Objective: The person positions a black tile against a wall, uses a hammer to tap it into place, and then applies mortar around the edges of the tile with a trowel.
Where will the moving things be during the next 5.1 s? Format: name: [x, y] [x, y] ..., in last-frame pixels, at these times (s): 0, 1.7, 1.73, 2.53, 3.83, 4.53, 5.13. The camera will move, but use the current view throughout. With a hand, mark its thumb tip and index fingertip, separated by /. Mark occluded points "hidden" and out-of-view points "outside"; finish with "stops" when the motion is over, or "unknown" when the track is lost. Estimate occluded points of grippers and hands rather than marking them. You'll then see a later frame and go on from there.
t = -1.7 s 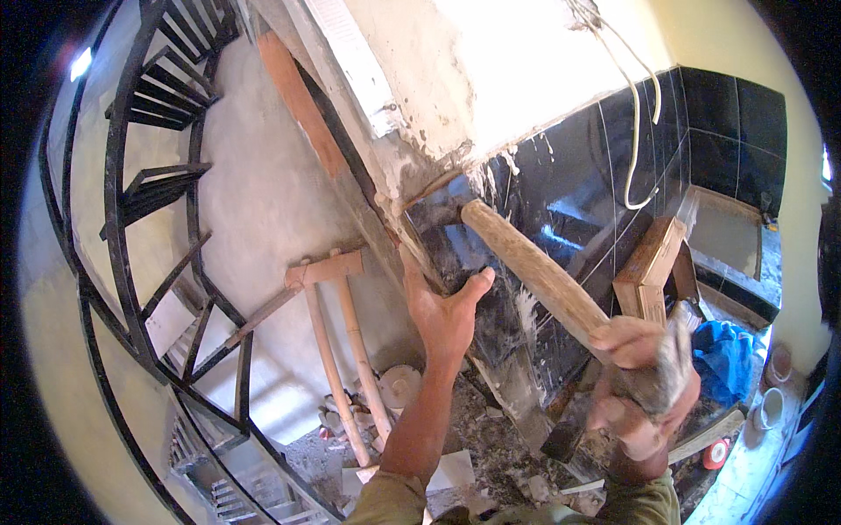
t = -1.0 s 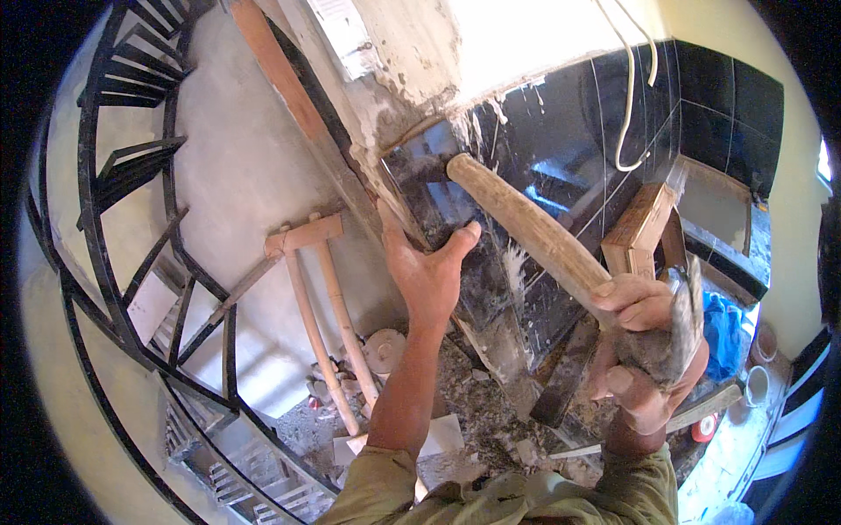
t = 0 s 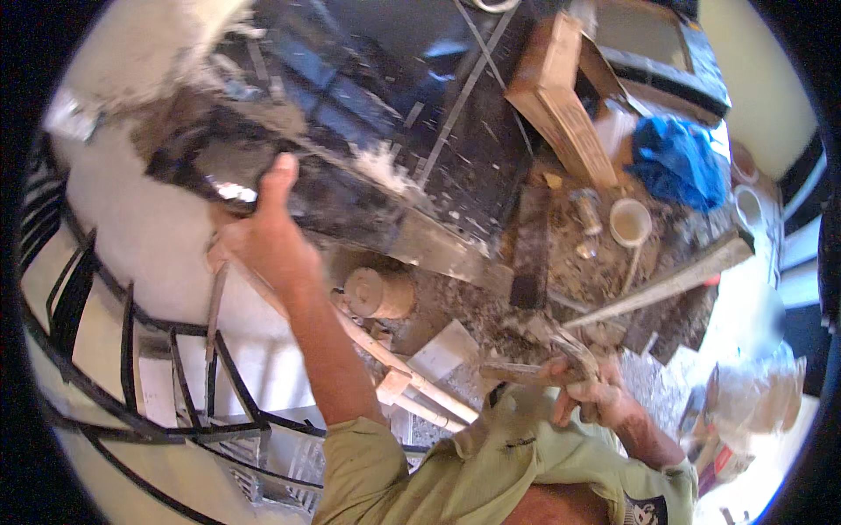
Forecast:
wooden-handled claw hammer: [545, 370] [578, 351] [582, 353] [552, 352] [489, 243] [482, 226] [455, 215]
narrow black tile: [269, 177] [270, 186] [272, 176] [270, 161] [270, 170] [272, 165] [292, 154]
left hand: [283, 158]/[239, 164] [279, 163]/[238, 171] [280, 163]/[240, 170] [296, 157]/[226, 176] [339, 193]/[256, 188] [339, 191]/[266, 181] [344, 186]/[260, 191]
right hand: [575, 391]/[554, 371] [571, 311]/[564, 335] [571, 312]/[564, 334] [548, 349]/[541, 331] [474, 254]/[469, 211] [471, 242]/[467, 205] [462, 224]/[464, 182]

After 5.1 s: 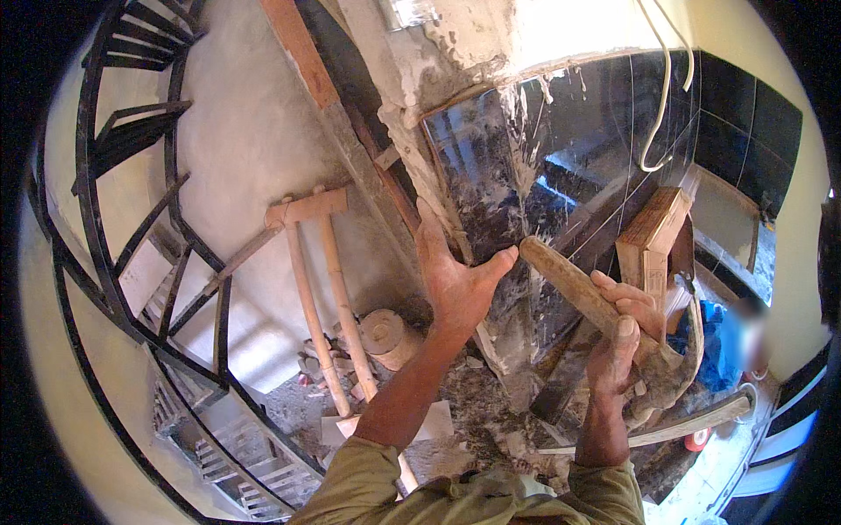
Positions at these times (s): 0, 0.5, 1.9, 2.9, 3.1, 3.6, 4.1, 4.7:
wooden-handled claw hammer: [615, 322] [626, 311] [631, 288] [638, 291] [642, 287] [660, 248] [662, 244] [651, 239]
narrow black tile: [480, 197] [470, 191] [489, 192] [477, 200] [466, 204] [466, 204] [462, 205] [477, 197]
right hand: [625, 329]/[624, 303] [640, 316]/[635, 293] [661, 292]/[652, 276] [642, 285]/[639, 267] [653, 289]/[648, 268] [657, 241]/[653, 223] [666, 233]/[658, 212] [669, 227]/[665, 214]

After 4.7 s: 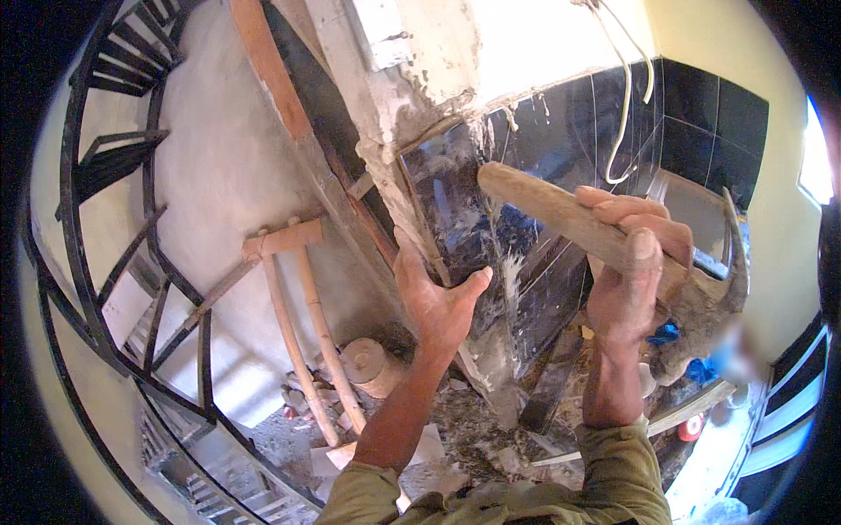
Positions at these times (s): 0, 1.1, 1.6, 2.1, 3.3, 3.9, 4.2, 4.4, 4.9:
wooden-handled claw hammer: [618, 247] [597, 395] [594, 378] [596, 370] [590, 499] [646, 446] [659, 448] [650, 449] [647, 465]
narrow black tile: [456, 220] [427, 212] [429, 206] [441, 234] stops
left hand: [479, 271]/[418, 232] [477, 270]/[409, 219] [471, 275]/[401, 225] [446, 269]/[394, 229] [453, 440]/[445, 415] [461, 450]/[464, 425] [451, 454]/[458, 432] [429, 457]/[437, 438] [451, 476]/[455, 458]
right hand: [634, 235]/[630, 223] [588, 374]/[596, 373] [586, 378]/[595, 374] [590, 374]/[598, 364] [586, 492]/[591, 492] [643, 434]/[653, 429] [656, 436]/[663, 434] [647, 461]/[657, 452] outside

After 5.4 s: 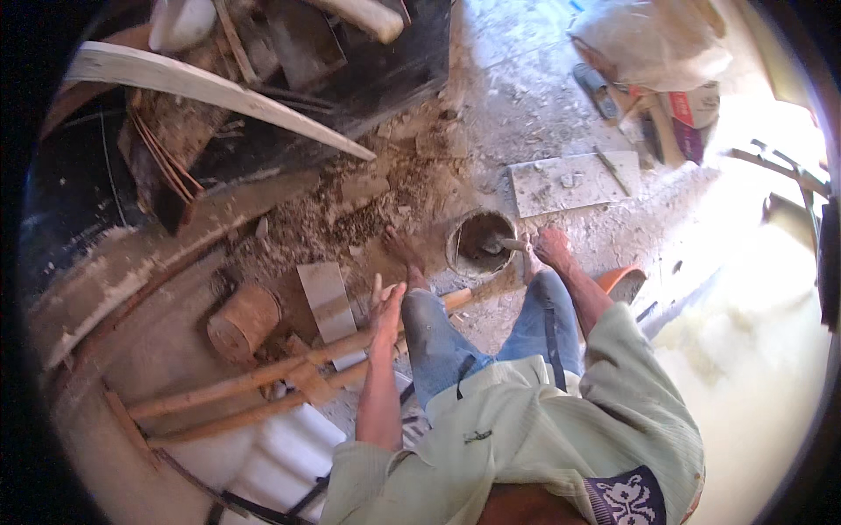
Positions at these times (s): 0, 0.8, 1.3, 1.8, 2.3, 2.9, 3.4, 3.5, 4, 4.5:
metal mortar trowel: [499, 243] [504, 249] [434, 235] [429, 226] [411, 312] hidden hidden hidden hidden hidden
small dark mortar bucket: [481, 244] [466, 250] [407, 244] [396, 244] [382, 254] stops
left hand: [399, 285]/[388, 281] [475, 248]/[479, 252] [407, 251]/[412, 250] [365, 255]/[372, 252] [305, 307]/[310, 301] [54, 340]/[62, 352] [36, 296]/[49, 346] unknown
right hand: [534, 240]/[539, 238] [528, 259]/[529, 249] [480, 229]/[469, 219] [470, 217]/[456, 213] [436, 289]/[433, 254] unknown

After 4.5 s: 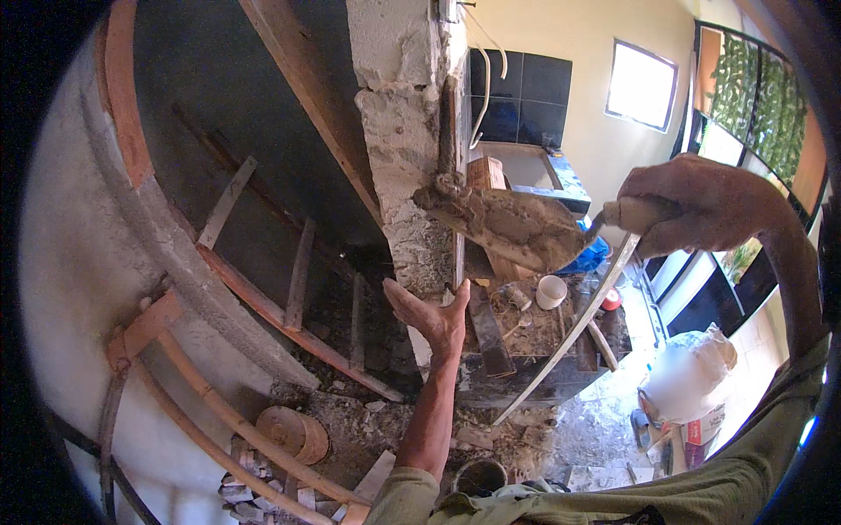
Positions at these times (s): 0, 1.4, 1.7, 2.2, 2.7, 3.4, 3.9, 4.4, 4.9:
metal mortar trowel: [532, 230] [598, 190] [557, 218] [524, 212] [501, 224] [511, 310] [512, 430] [501, 474] [494, 474]
narrow black tile: [455, 184] [416, 196] [383, 198] [370, 204] [374, 207] [393, 187] hidden hidden hidden
left hand: [466, 282]/[389, 282] [455, 281]/[373, 273] [446, 230]/[341, 218] [441, 189]/[346, 172] [435, 194]/[356, 157] [448, 185]/[348, 167] [412, 463]/[366, 475] outside outside
right hand: [646, 256]/[637, 215] [675, 271]/[672, 239] [613, 292]/[611, 262] [566, 299]/[569, 270] [543, 303]/[544, 277] [554, 367]/[556, 350] [533, 453]/[531, 437] [521, 489]/[519, 480] [519, 486]/[521, 481]

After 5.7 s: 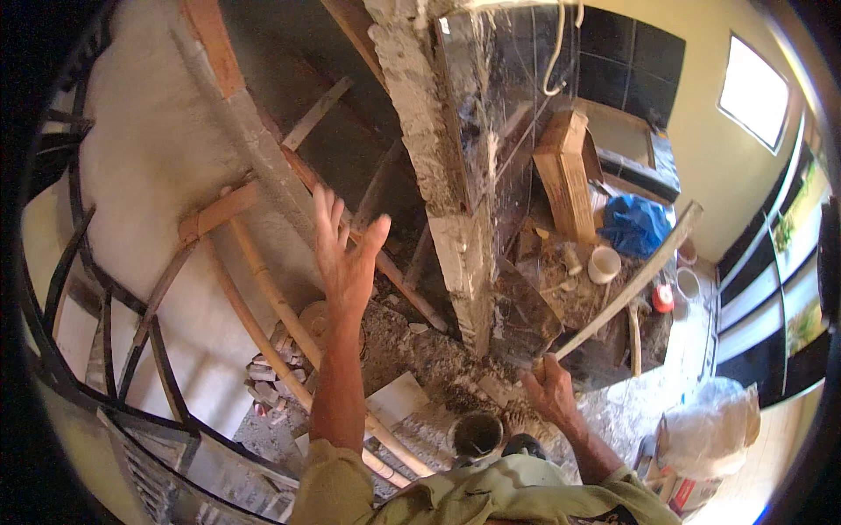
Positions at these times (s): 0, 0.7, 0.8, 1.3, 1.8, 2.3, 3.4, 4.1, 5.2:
metal mortar trowel: [528, 322] [531, 182] [526, 167] [537, 86] [604, 26] [579, 12] [582, 15] [587, 26] [592, 29]
left hand: [382, 219]/[318, 193] [488, 141]/[397, 112] [484, 138]/[398, 110] [485, 141]/[402, 112] [476, 129]/[384, 104] [471, 109]/[380, 79] [485, 112]/[395, 77] [476, 110]/[385, 78] [464, 105]/[374, 77]
right hand: [527, 374]/[543, 372] [550, 291]/[564, 264] [549, 274]/[563, 249] [599, 205]/[612, 199] [648, 149]/[674, 137] [638, 99]/[649, 76] [689, 104]/[678, 80] [704, 108]/[701, 74] [667, 127]/[667, 104]

